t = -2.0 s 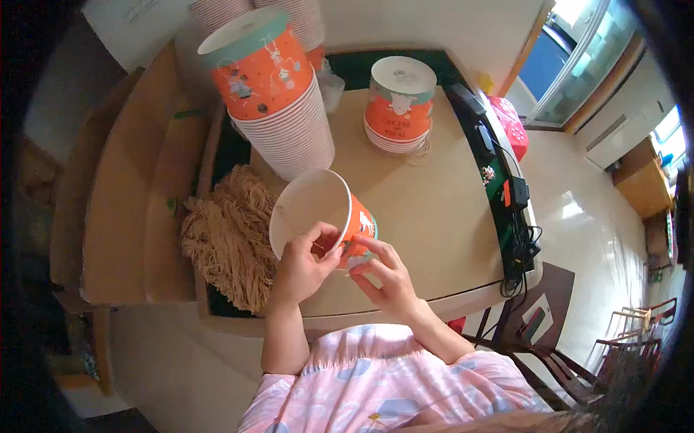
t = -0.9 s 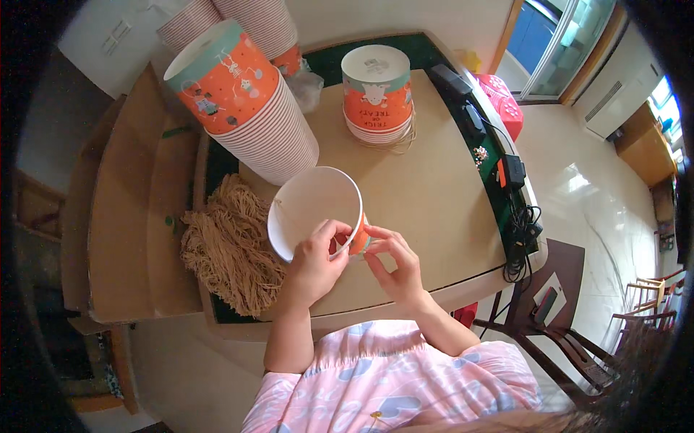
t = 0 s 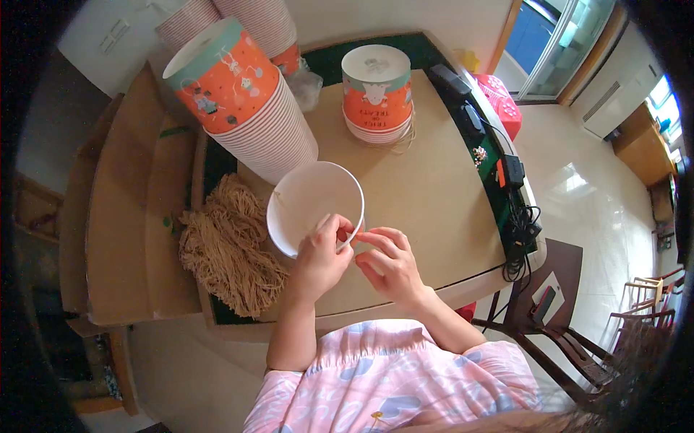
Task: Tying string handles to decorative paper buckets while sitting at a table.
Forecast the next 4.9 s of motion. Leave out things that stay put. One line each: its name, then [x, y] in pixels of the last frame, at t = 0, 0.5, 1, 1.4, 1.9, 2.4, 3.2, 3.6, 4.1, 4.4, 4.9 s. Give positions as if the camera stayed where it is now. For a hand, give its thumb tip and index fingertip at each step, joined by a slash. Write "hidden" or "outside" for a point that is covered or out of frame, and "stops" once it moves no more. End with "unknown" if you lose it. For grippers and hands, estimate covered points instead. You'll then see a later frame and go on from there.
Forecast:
tan twine string: [349, 245] [350, 264] [361, 236] [359, 237] [358, 239] [360, 238] [360, 240] [361, 233] [355, 218] [357, 223] [365, 224]
left hand: [346, 243]/[346, 230] [349, 239]/[351, 224] [347, 240]/[351, 227] [347, 245]/[352, 228] [348, 249]/[353, 230] [352, 250]/[355, 231] [351, 233]/[350, 230] [354, 229]/[355, 229] [359, 227]/[355, 218] [355, 228]/[353, 223] [356, 222]/[355, 224]
right hand: [363, 262]/[364, 258] [354, 271]/[359, 267] [363, 243]/[364, 238] [361, 239]/[362, 238] [362, 239]/[365, 241] [363, 238]/[363, 237] [370, 235]/[369, 229] [367, 239]/[367, 232] [364, 226]/[365, 217] [367, 230]/[363, 217] [371, 227]/[368, 221]

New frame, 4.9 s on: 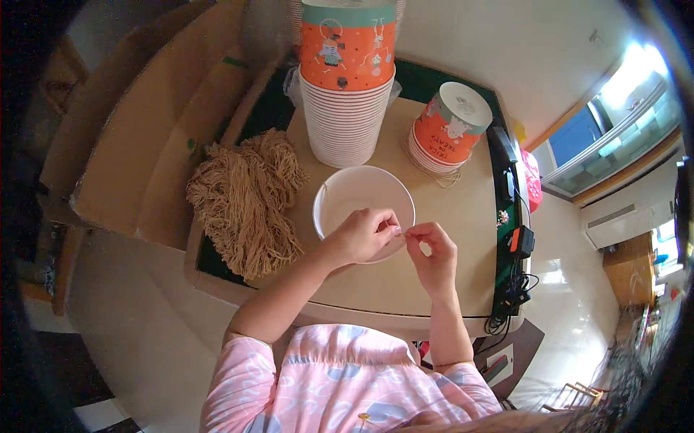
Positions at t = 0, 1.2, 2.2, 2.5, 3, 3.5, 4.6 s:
orange and teal paper bucket: [363, 208] [352, 212] [346, 219] [347, 219] [346, 219] [344, 219] [359, 221]
tan twine string: [402, 234] [400, 240] [385, 248] [388, 248] [389, 246] [380, 248] [397, 247]
left hand: [396, 229]/[392, 231] [397, 239]/[396, 243] [380, 251]/[381, 246] [381, 250]/[379, 246] [384, 249]/[383, 245] [372, 247]/[369, 243] [391, 250]/[394, 243]
right hand: [407, 239]/[409, 233] [401, 246]/[405, 243] [390, 253]/[390, 247] [390, 252]/[390, 251] [392, 252]/[390, 249] [384, 257]/[385, 245] [403, 251]/[403, 247]

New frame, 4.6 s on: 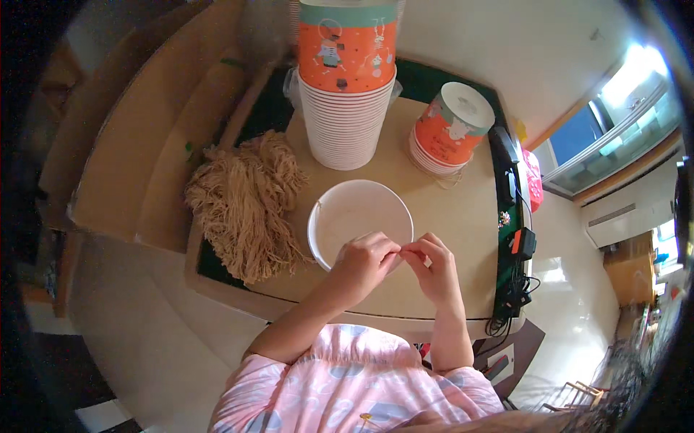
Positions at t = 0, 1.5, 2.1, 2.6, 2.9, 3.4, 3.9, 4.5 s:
orange and teal paper bucket: [360, 225] [353, 225] [365, 220] [388, 264] [362, 215] [402, 248] [410, 267] [503, 59]
tan twine string: [399, 251] [384, 251] [402, 238] [419, 229] [322, 241] [347, 246] hidden hidden
left hand: [393, 254]/[396, 248] [380, 248]/[382, 243] [391, 245]/[388, 241] [410, 224]/[406, 224] [423, 241]/[424, 236] [367, 207]/[360, 219] [369, 243]/[367, 252] [463, 64]/[461, 54]
right hand: [405, 255]/[405, 251] [391, 257]/[392, 256] [417, 236]/[418, 230] [428, 235]/[428, 229] [435, 236]/[431, 217] [438, 220]/[434, 211] [437, 245]/[430, 248] [537, 114]/[543, 92]

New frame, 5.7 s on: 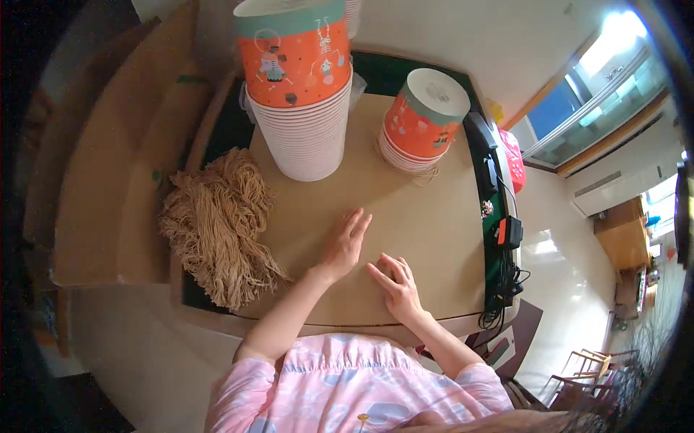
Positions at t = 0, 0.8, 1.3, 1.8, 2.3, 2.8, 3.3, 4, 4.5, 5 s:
orange and teal paper bucket: [294, 52] [294, 52] [294, 52] [294, 52] [294, 52] [297, 37] [297, 17] [377, 232] stops
left hand: [360, 237]/[366, 216] [348, 258]/[357, 239] [348, 259]/[357, 243] [349, 258]/[357, 244] [239, 85]/[231, 72] unknown
right hand: [389, 287]/[373, 264] [393, 276]/[381, 253] [471, 226]/[473, 211] [474, 233]/[480, 218] [392, 121]/[391, 90] [357, 73]/[358, 34] [368, 48]/[360, 11] [443, 211]/[442, 190] [435, 234]/[445, 210] [400, 300]/[397, 287]

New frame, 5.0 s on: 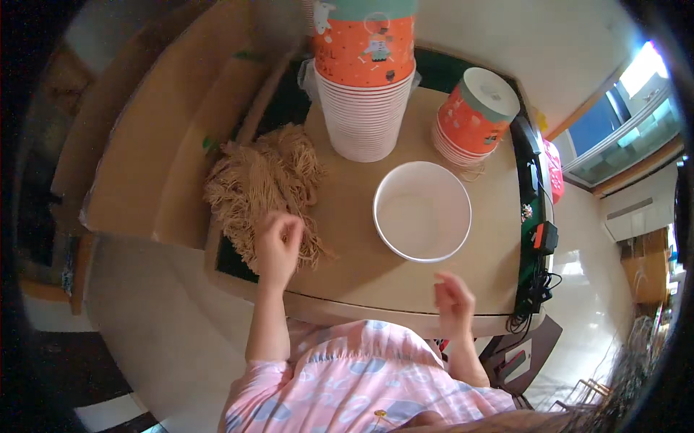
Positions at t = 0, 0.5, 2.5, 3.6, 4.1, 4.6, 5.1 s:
orange and teal paper bucket: [422, 211] [422, 211] [406, 202] stops
tan twine string: [304, 233] [389, 298] [403, 299] [388, 278] [382, 282] [364, 268] [366, 262]
left hand: [304, 227]/[301, 229] [368, 313]/[367, 309] [426, 250]/[433, 239] [429, 233]/[427, 229] [430, 239]/[438, 207] [433, 222]/[437, 221] [438, 225]/[427, 241]
right hand: [437, 288]/[436, 275] [436, 279]/[428, 286] [432, 250]/[434, 248] [436, 243]/[437, 232] [438, 238]/[440, 235] [441, 235]/[444, 230] [431, 238]/[433, 231]

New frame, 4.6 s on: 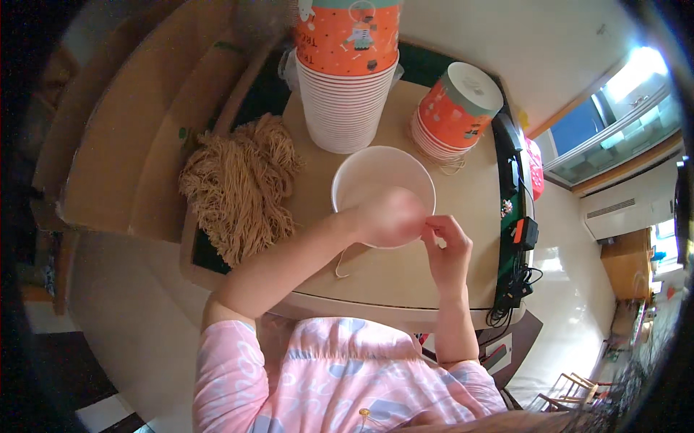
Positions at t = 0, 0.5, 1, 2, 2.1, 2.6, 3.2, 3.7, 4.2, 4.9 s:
orange and teal paper bucket: [383, 189] [383, 190] [370, 189] [366, 200] [363, 200] [361, 200] [359, 199] [366, 198] [370, 195] [377, 200]
tan twine string: [342, 261] [343, 255] [343, 257] [408, 239] [407, 237] [407, 239] [396, 239] [390, 236] [393, 231] [394, 231]
left hand: [411, 215]/[416, 214] [417, 218]/[405, 234] [416, 221]/[413, 227] [402, 244]/[403, 237] [402, 240]/[402, 236] [400, 240]/[401, 238] [389, 235]/[388, 232] [392, 241]/[392, 232] [386, 240]/[386, 232] [387, 233]/[391, 223]
right hand: [420, 228]/[423, 222] [410, 231]/[411, 224] [416, 232]/[420, 229] [412, 243]/[410, 238] [411, 241]/[408, 237] [414, 240]/[407, 237] [401, 244]/[411, 226] [399, 239]/[407, 222] [393, 240]/[400, 226] [404, 240]/[405, 235]

